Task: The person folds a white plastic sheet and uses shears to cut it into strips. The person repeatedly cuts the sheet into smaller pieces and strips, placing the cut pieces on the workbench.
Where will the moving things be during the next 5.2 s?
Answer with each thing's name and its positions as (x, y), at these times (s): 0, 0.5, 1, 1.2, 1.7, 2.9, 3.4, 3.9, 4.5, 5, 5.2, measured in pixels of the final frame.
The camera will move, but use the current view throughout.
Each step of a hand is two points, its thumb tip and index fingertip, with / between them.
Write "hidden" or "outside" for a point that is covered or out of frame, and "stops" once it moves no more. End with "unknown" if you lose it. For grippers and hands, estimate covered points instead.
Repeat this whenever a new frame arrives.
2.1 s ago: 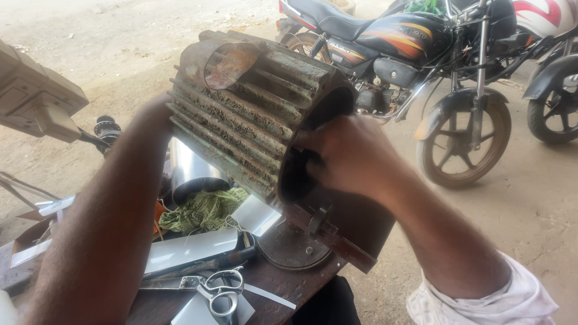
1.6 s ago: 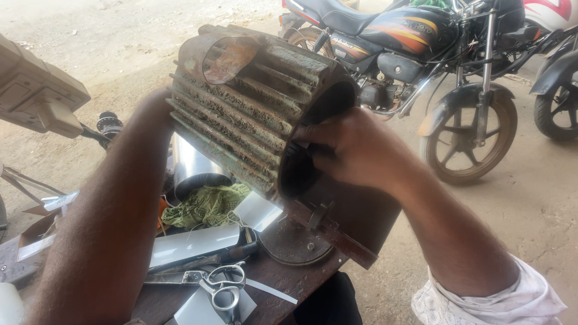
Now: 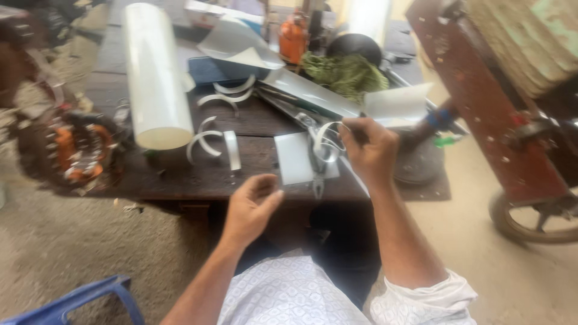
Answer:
large metal shears: (305, 121) (305, 121) (313, 120) (318, 124) (338, 259) (309, 210) (308, 208) (304, 197) (302, 189) (309, 195) (321, 227)
small white plastic sheet: (298, 158) (298, 158) (298, 158) (304, 157) (314, 155) stops
curled white plastic strip: (322, 135) (257, 115) stops
curled white plastic strip: hidden hidden hidden hidden hidden hidden hidden hidden hidden (282, 147) (271, 136)
left hand: (281, 195)/(275, 179) (281, 191)/(275, 173) (295, 163)/(279, 144) (299, 164)/(288, 134) (296, 164)/(294, 144) (295, 168)/(289, 144) (295, 167)/(287, 143) (293, 169)/(285, 144) (292, 170)/(282, 143) (285, 160)/(277, 133) (280, 151)/(265, 121)
right hand: (342, 126)/(346, 122) (294, 127)/(293, 113) (332, 152)/(331, 134) (334, 152)/(339, 146) (366, 292)/(344, 298) (313, 235)/(305, 253) (312, 233)/(304, 252) (307, 218)/(304, 241) (304, 210)/(302, 232) (314, 220)/(309, 241) (331, 256)/(328, 272)

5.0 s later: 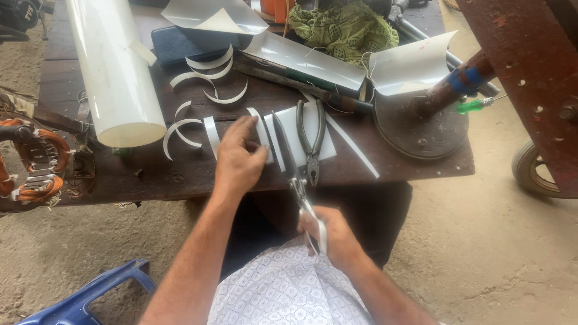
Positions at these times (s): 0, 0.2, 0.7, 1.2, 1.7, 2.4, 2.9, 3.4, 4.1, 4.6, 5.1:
large metal shears: (297, 185) (314, 216) (347, 239) (336, 223) (334, 215) (337, 226) (314, 210) (306, 199) (303, 197) (296, 180) (293, 175)
dark-handled pliers: (312, 152) (312, 152) (312, 152) (312, 152) (315, 137) (330, 134) stops
curled white plastic strip: (262, 134) (246, 124) (242, 113) stops
left hand: (267, 148)/(254, 117) (259, 139)/(236, 106) (278, 156)/(254, 127) (290, 149)/(270, 121) (286, 148)/(278, 125) (279, 149)/(274, 129) (284, 158)/(274, 130) (282, 160)/(272, 132) stops
right hand: (305, 213)/(302, 234) (326, 249)/(325, 263) (387, 259)/(362, 286) (365, 245)/(343, 268) (362, 236)/(340, 255) (364, 252)/(347, 260) (323, 238)/(324, 253) (307, 230)/(310, 239) (306, 230)/(314, 248) (300, 204)/(306, 226) (293, 200)/(300, 222)

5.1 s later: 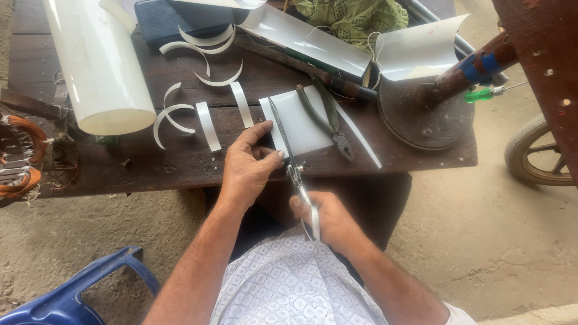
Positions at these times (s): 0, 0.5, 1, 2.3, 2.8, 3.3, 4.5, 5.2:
large metal shears: (294, 172) (295, 166) (331, 216) (311, 189) (309, 191) (309, 189) (300, 166) (315, 181)
curled white plastic strip: hidden hidden (244, 114) (237, 104) stops
left hand: (280, 155)/(268, 123) (279, 156)/(269, 125) (246, 136)/(225, 103) (290, 146)/(277, 114) (291, 146)/(278, 115) (290, 146)/(277, 115) (287, 147)/(275, 118) (257, 129)/(251, 105)
right hand: (295, 200)/(300, 221) (295, 190)/(300, 212) (351, 244)/(341, 258) (314, 222)/(315, 234) (307, 230)/(314, 235) (312, 221)/(316, 238) (300, 194)/(308, 215) (305, 221)/(315, 227)

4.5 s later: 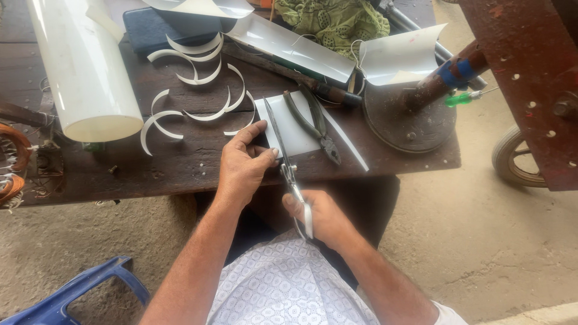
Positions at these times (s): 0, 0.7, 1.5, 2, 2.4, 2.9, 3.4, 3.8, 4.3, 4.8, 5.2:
large metal shears: (288, 172) (303, 186) (333, 231) (325, 231) (302, 193) (299, 190) (299, 192) (294, 176) (293, 175) (289, 171) (289, 168)
curled white plastic strip: hidden (244, 115) (218, 109) stops
left hand: (275, 153)/(263, 125) (245, 136)/(239, 112) (286, 132)/(262, 105) (282, 141)/(274, 119) (280, 150)/(272, 121) (278, 151)/(269, 120) (279, 150)/(267, 121) stops
right hand: (289, 198)/(297, 219) (294, 225)/(305, 231) (370, 250)/(342, 271) (344, 255)/(330, 272) (305, 227)/(305, 240) (303, 223)/(304, 238) (304, 219)/(306, 241) (299, 203)/(300, 225) (293, 199)/(298, 222) (292, 197)/(297, 220) (291, 190)/(292, 213)

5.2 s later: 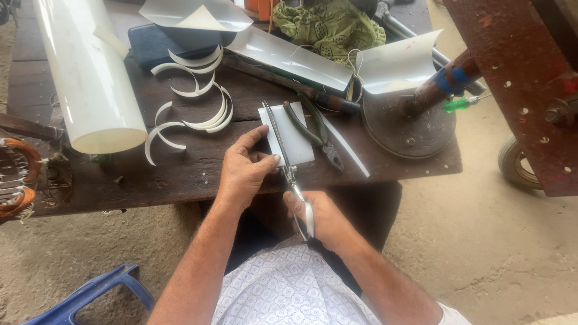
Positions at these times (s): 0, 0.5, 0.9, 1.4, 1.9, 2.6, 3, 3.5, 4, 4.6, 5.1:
large metal shears: (290, 174) (317, 198) (335, 225) (337, 231) (322, 231) (301, 207) (301, 209) (295, 196) (295, 191) (308, 197) (337, 212)
small white plastic sheet: (287, 135) (292, 133) (292, 133) (300, 135) (286, 141) (281, 146) (280, 144) (284, 147) (287, 148) (300, 111) (277, 95)
curled white plastic strip: hidden (248, 118) (221, 107) (221, 120) (221, 120) (221, 120) (221, 120) (221, 120) (221, 120) hidden hidden
curled white plastic strip: hidden hidden hidden hidden hidden hidden hidden hidden hidden (242, 122) (234, 111)
left hand: (277, 160)/(265, 127) (244, 136)/(240, 109) (222, 125)/(217, 99) (295, 140)/(266, 111) (279, 151)/(274, 130) (275, 163)/(258, 129) (274, 163)/(259, 130) (277, 169)/(264, 134) (278, 172)/(267, 136) (248, 141)/(229, 108) (287, 122)/(264, 77)
right hand: (291, 196)/(294, 219) (326, 232)/(324, 246) (355, 257)/(340, 266) (375, 248)/(349, 276) (334, 263)/(333, 275) (303, 243)/(312, 249) (301, 242)/(312, 253) (294, 227)/(303, 239) (290, 215)/(299, 230) (310, 233)/(315, 242) (342, 247)/(336, 255)

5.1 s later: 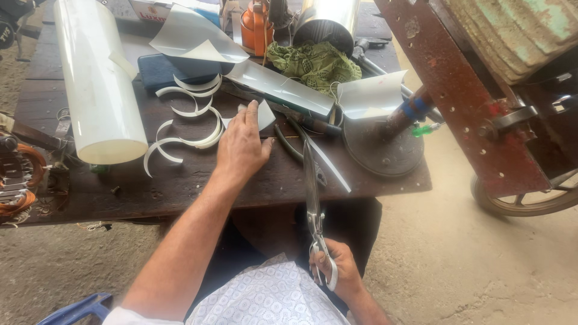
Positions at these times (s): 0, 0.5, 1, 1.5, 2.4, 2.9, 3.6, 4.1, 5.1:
large metal shears: (315, 222) (314, 228) (294, 227) (299, 216) (294, 220) (293, 216) (284, 207) (304, 211) (304, 227)
small white plastic sheet: (262, 116) (253, 99) (267, 134) (273, 150) (276, 154) (280, 158) (272, 159) (239, 107) (266, 115)
curled white plastic strip: (222, 128) (214, 117) (205, 106) (205, 106) (205, 106) (205, 106) (205, 106) (205, 106) hidden
left hand: (270, 140)/(250, 99) (256, 104)/(250, 100) (258, 121)/(254, 110) (266, 168)/(260, 140) (268, 172)/(261, 142) (270, 179)/(266, 149) (269, 191)/(263, 158) (225, 150)/(210, 123) (256, 112)/(249, 95)
right hand: (320, 254)/(314, 264) (316, 259)/(314, 270) (296, 260)/(298, 261) (300, 249)/(301, 255) (289, 254)/(298, 257) (287, 250)/(298, 257) (278, 233)/(286, 242) (305, 245)/(306, 254) (305, 260)/(304, 259)

